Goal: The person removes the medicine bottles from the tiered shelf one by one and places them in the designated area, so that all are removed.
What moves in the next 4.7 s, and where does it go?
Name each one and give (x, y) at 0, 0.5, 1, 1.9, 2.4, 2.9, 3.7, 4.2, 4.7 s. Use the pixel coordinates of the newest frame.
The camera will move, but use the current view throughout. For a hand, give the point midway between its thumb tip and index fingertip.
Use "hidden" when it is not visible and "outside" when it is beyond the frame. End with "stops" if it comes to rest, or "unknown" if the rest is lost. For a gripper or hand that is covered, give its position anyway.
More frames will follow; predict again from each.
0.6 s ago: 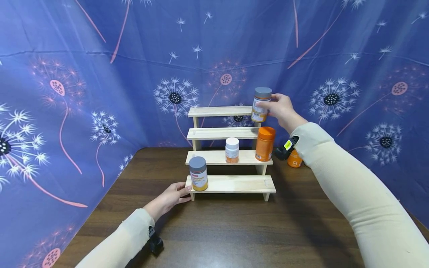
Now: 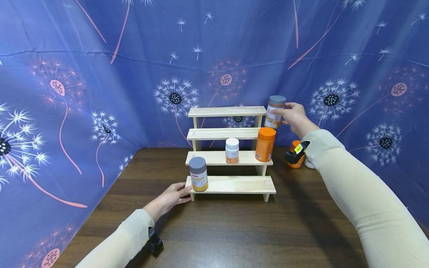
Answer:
grey-lidded medicine bottle: (275, 112) (279, 119) (281, 128) (282, 144) (281, 148) (280, 153) stops
right hand: (283, 105) (287, 112) (289, 122) (290, 140) (288, 145) (288, 149) (287, 149) (289, 146) (291, 142)

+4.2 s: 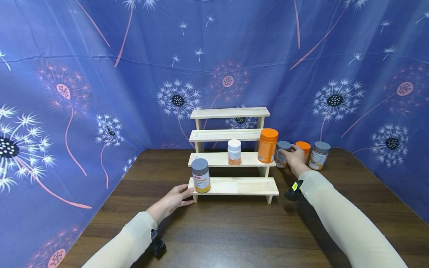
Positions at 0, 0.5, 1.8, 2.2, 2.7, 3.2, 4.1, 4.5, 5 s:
large orange medicine bottle: (267, 146) (267, 146) (267, 146) (267, 146) (267, 146) (267, 146) (272, 144) (277, 144) (287, 146)
right hand: (292, 147) (294, 143) (292, 130) (287, 132) (281, 139) (275, 143) (279, 143) (284, 143) (294, 145)

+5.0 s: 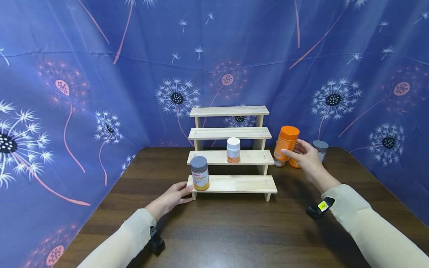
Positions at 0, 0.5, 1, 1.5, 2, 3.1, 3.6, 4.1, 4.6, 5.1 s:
large orange medicine bottle: (286, 144) (299, 147) (313, 155) (323, 160) (330, 165) hidden (332, 168) stops
right hand: (292, 144) (305, 146) (318, 155) (328, 161) (339, 168) unknown

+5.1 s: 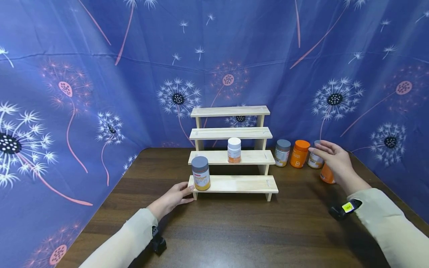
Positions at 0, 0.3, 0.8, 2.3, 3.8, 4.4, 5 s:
small white medicine bottle: (234, 150) (234, 150) (234, 150) (234, 150) (234, 150) (237, 150) (244, 149)
right hand: (321, 143) (312, 144) (300, 143) (253, 143) (239, 145) (242, 144) (250, 144)

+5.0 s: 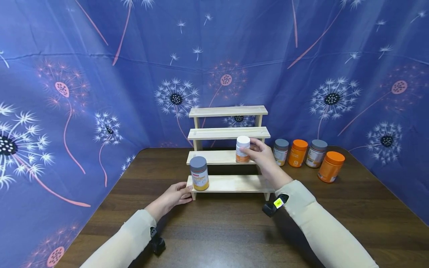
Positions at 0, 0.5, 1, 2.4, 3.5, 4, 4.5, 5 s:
small white medicine bottle: (243, 149) (251, 150) (260, 151) (278, 151) (302, 163) (303, 168) stops
right hand: (248, 143) (257, 144) (267, 145) (287, 145) (311, 157) (313, 164) (314, 166) (316, 166)

